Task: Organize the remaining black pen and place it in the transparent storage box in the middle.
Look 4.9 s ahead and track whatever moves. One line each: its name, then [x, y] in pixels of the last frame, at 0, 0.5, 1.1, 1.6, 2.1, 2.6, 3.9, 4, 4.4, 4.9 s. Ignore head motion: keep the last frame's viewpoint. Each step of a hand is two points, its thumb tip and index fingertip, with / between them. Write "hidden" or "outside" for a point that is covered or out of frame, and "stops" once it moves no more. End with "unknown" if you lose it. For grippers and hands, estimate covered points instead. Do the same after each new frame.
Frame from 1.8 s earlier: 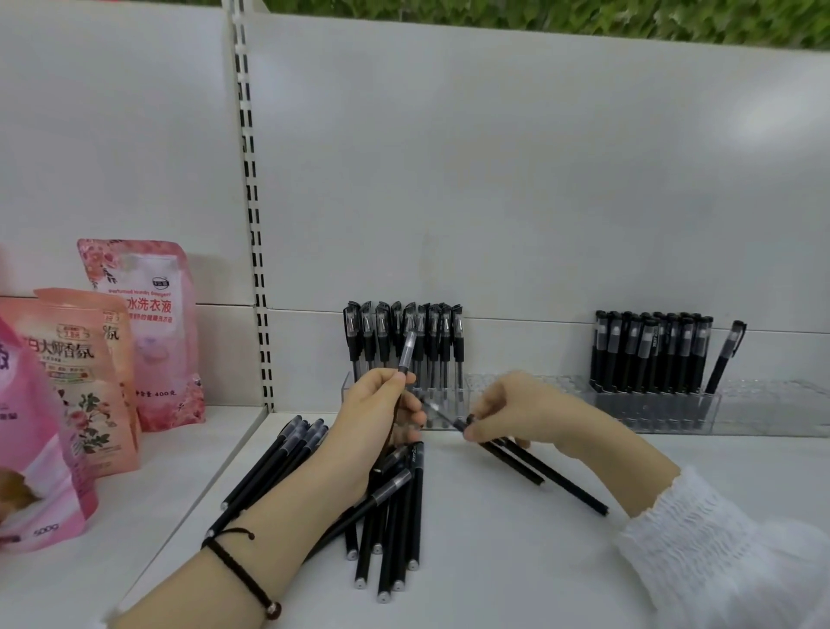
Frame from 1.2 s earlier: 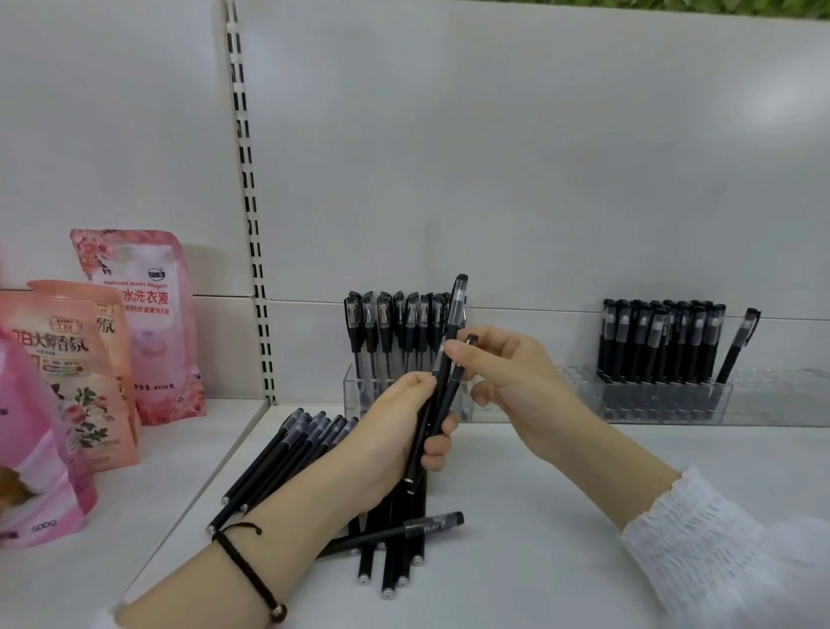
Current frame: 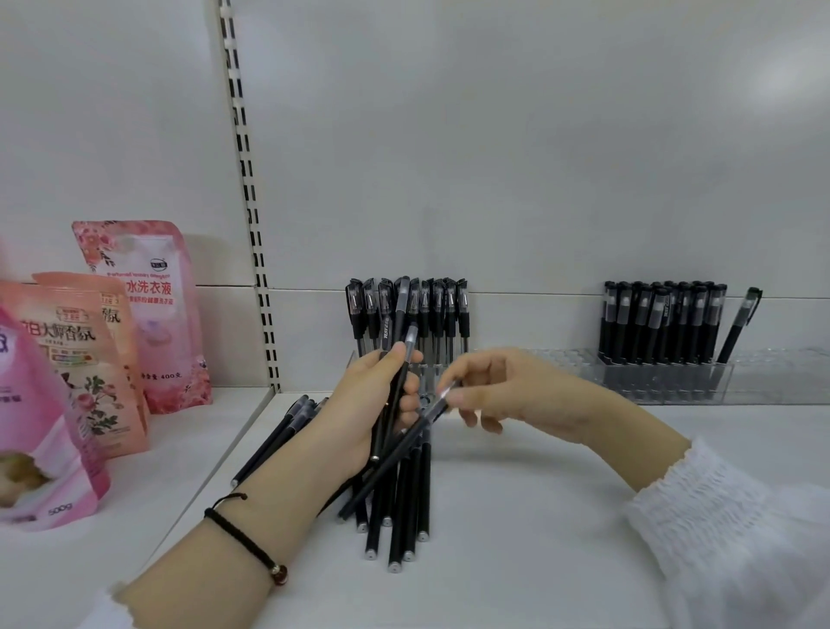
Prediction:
bunch of black pens: [396, 370] [378, 360] [380, 368] [393, 387] [414, 398] [373, 357] [379, 372] [382, 375] [391, 384] [394, 387]
pair of black pens: hidden hidden [479, 467] [514, 449] [453, 399] hidden hidden hidden hidden hidden
pair of black pens: hidden hidden hidden hidden hidden hidden [462, 453] [477, 449] [511, 440] [511, 436]
left hand: [408, 343]/[426, 359] [371, 306]/[391, 343] [389, 314]/[398, 347] [414, 341]/[418, 362] [437, 360]/[460, 375] [386, 305]/[392, 347] [401, 319]/[400, 344] [412, 329]/[402, 347] [419, 346]/[420, 361] [419, 348]/[422, 358]
right hand: [446, 400]/[441, 393] [433, 394]/[447, 393] [433, 449]/[444, 422] [460, 438]/[479, 431] [451, 345]/[452, 358] [433, 359]/[441, 385] [433, 443]/[452, 416] [449, 440]/[462, 409] [479, 443]/[482, 424] [488, 432]/[481, 419]

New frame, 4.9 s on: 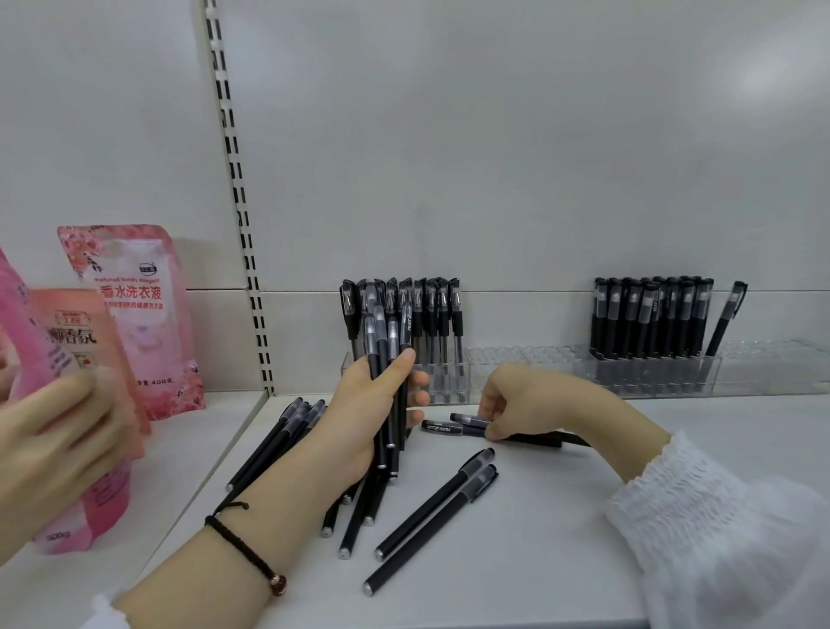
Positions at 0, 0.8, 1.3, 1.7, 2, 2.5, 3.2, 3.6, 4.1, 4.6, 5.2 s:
bunch of black pens: [389, 386] [413, 392] [404, 392] [392, 389] [395, 388] [396, 389] [409, 407] [426, 409] [432, 345] [438, 370] [412, 354]
pair of black pens: [506, 433] [455, 348] hidden hidden hidden hidden hidden hidden hidden hidden hidden
pair of black pens: [433, 519] [433, 519] [433, 519] [433, 519] [433, 480] [435, 468] [443, 428] hidden hidden hidden hidden
left hand: [414, 347]/[416, 358] [431, 346]/[462, 363] [417, 339]/[430, 372] [403, 335]/[411, 371] [401, 334]/[412, 374] [427, 359]/[420, 386] [444, 376]/[439, 386] [475, 386]/[450, 378] [474, 342]/[460, 330] [483, 391]/[474, 378] [441, 352]/[430, 366]
right hand: [483, 429]/[477, 416] [452, 329]/[443, 339] [432, 372]/[442, 373] [475, 477]/[447, 453] [475, 453]/[452, 443] [472, 438]/[461, 428] [468, 383]/[455, 363] [458, 354]/[456, 327] [458, 319]/[466, 300] [452, 341]/[460, 324] [467, 371]/[462, 361]

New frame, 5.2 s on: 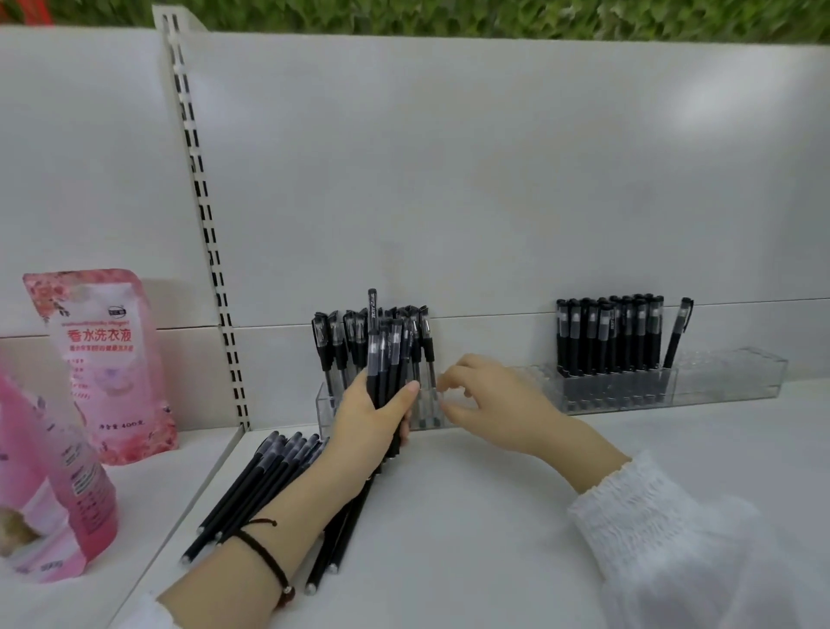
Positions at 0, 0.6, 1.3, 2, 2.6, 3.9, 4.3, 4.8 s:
bunch of black pens: [385, 383] [551, 351] [647, 345] [635, 359] [637, 358] [644, 364] [636, 369] [647, 369]
black pen: hidden hidden [680, 335] [696, 308] [666, 331] hidden hidden hidden
black pen: hidden hidden hidden hidden hidden [725, 298] [682, 331] [685, 335]
left hand: [413, 379]/[403, 394] [578, 364]/[564, 369] [678, 326]/[669, 333] [659, 338]/[649, 338] [661, 343]/[655, 343] [669, 338]/[659, 352] [667, 349]/[632, 347] [669, 353]/[660, 348]
right hand: [439, 397]/[435, 386] [607, 383]/[594, 375] [688, 320]/[682, 338] [701, 293]/[694, 300] [666, 323]/[667, 338] [728, 282]/[721, 290] [683, 319]/[681, 331] [693, 320]/[693, 334]

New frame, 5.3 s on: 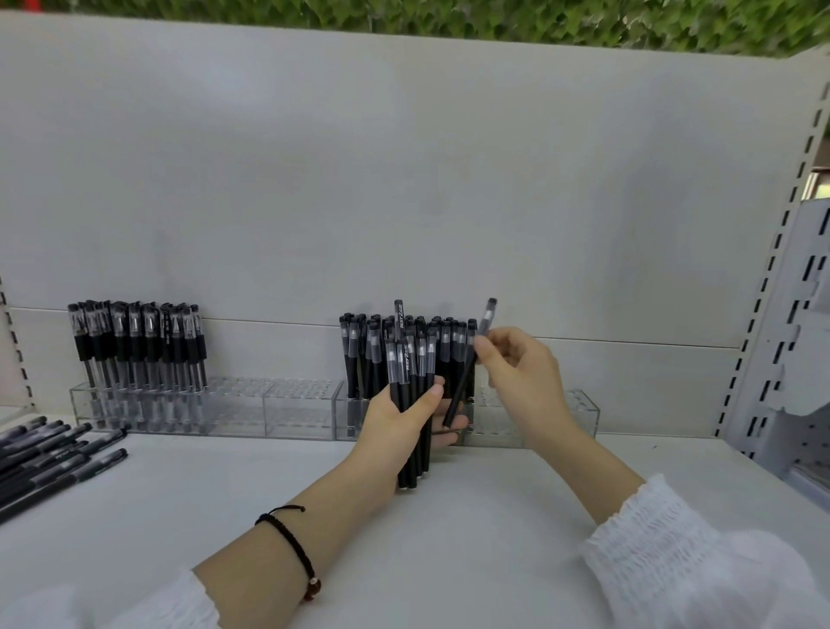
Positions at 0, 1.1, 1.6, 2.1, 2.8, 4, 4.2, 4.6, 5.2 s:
bunch of black pens: [412, 402] [421, 406] [409, 410] [414, 410] [421, 416] [423, 422] [423, 419] [421, 418] [418, 415]
black pen: hidden hidden [522, 336] [492, 362] [488, 368] hidden hidden hidden hidden
black pen: hidden hidden hidden hidden hidden hidden hidden [447, 400] [514, 346]
left hand: [441, 384]/[444, 380] [455, 385]/[453, 383] [440, 378]/[451, 384] [444, 377]/[458, 382] [450, 387]/[451, 389] [447, 387]/[442, 393] [446, 391]/[441, 397] [444, 384]/[447, 390] [436, 378]/[460, 391]
right hand: [477, 334]/[475, 339] [449, 359]/[466, 383] [526, 308]/[525, 329] [491, 335]/[503, 363] [497, 334]/[512, 376] [489, 341]/[493, 352] [488, 356]/[495, 376] [447, 364]/[455, 384] [521, 312]/[521, 318]

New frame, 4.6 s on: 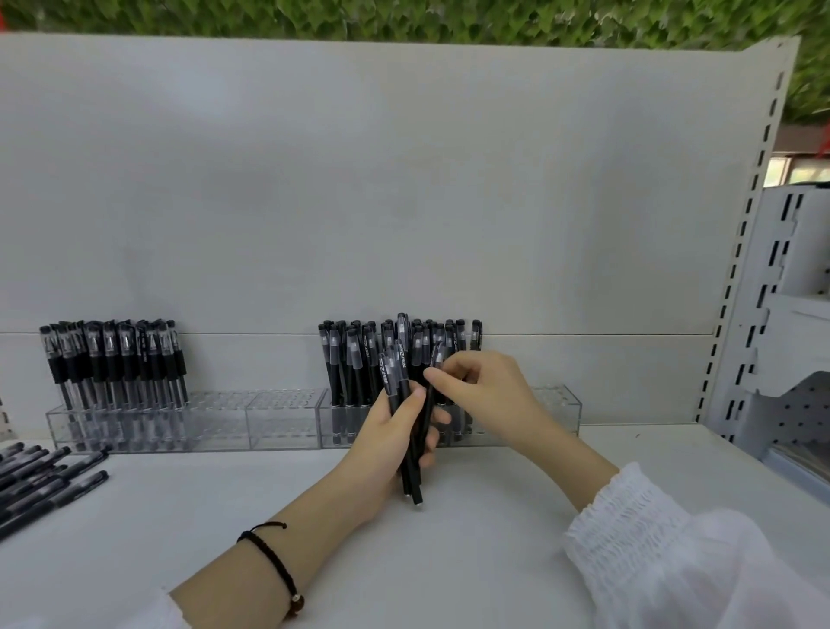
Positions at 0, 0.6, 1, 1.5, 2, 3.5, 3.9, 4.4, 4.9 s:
bunch of black pens: [405, 421] [401, 418] [410, 420] [413, 425] [402, 427] [420, 435] [409, 430] [418, 436] [416, 437]
black pen: [429, 402] [492, 344] [476, 369] hidden hidden hidden hidden hidden hidden
black pen: hidden hidden hidden [444, 375] [511, 338] [480, 362] hidden hidden hidden
black pen: hidden hidden hidden hidden hidden [445, 396] [512, 330] [485, 363] hidden
left hand: [425, 386]/[430, 392] [417, 380]/[442, 392] [435, 380]/[459, 387] [444, 387]/[458, 399] [420, 389]/[409, 389] [443, 391]/[454, 392] [427, 383]/[445, 392] [435, 399]/[444, 405] [444, 392]/[462, 394]
right hand: [427, 366]/[436, 386] [498, 311]/[498, 316] [468, 344]/[485, 359] [445, 343]/[445, 358] [521, 320]/[513, 324] [456, 365]/[452, 382] [525, 304]/[517, 310] [486, 343]/[484, 344] [455, 344]/[458, 366]

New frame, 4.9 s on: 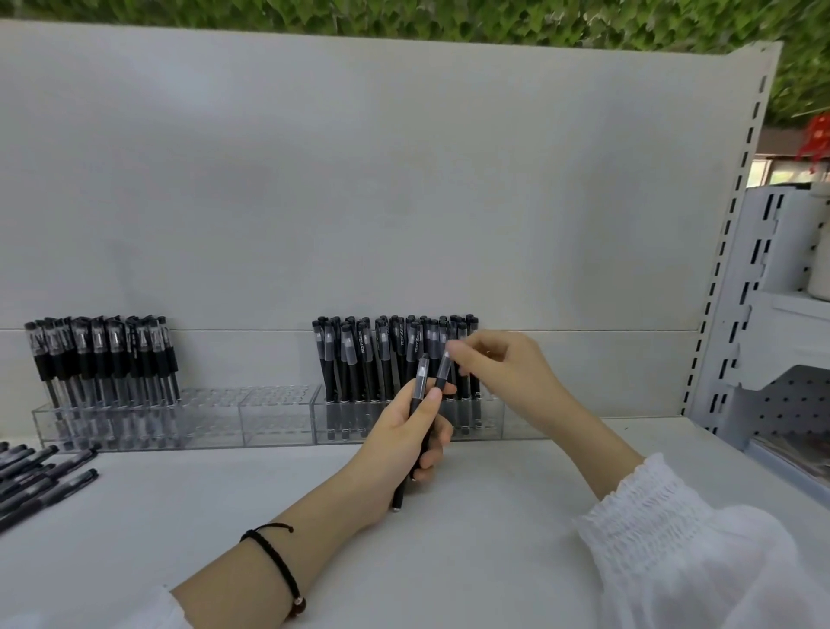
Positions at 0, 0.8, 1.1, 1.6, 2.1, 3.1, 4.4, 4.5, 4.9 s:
black pen: [433, 402] [503, 346] [484, 368] [487, 365] [487, 365] hidden hidden hidden hidden
black pen: hidden hidden hidden hidden [511, 344] [489, 365] hidden hidden hidden
left hand: [439, 387]/[456, 389] [421, 406]/[432, 416] [424, 402]/[437, 409] [427, 389]/[436, 402] [459, 423]/[450, 426] [453, 428]/[444, 423] [58, 410]/[58, 401] [45, 403]/[50, 399] [41, 410]/[42, 421]
right hand: [449, 340]/[452, 362] [512, 310]/[509, 321] [479, 335]/[483, 340] [432, 357]/[434, 367] [540, 292]/[533, 294] [487, 316]/[486, 319] [138, 457]/[150, 424] [99, 460]/[116, 438] [92, 479]/[81, 477]

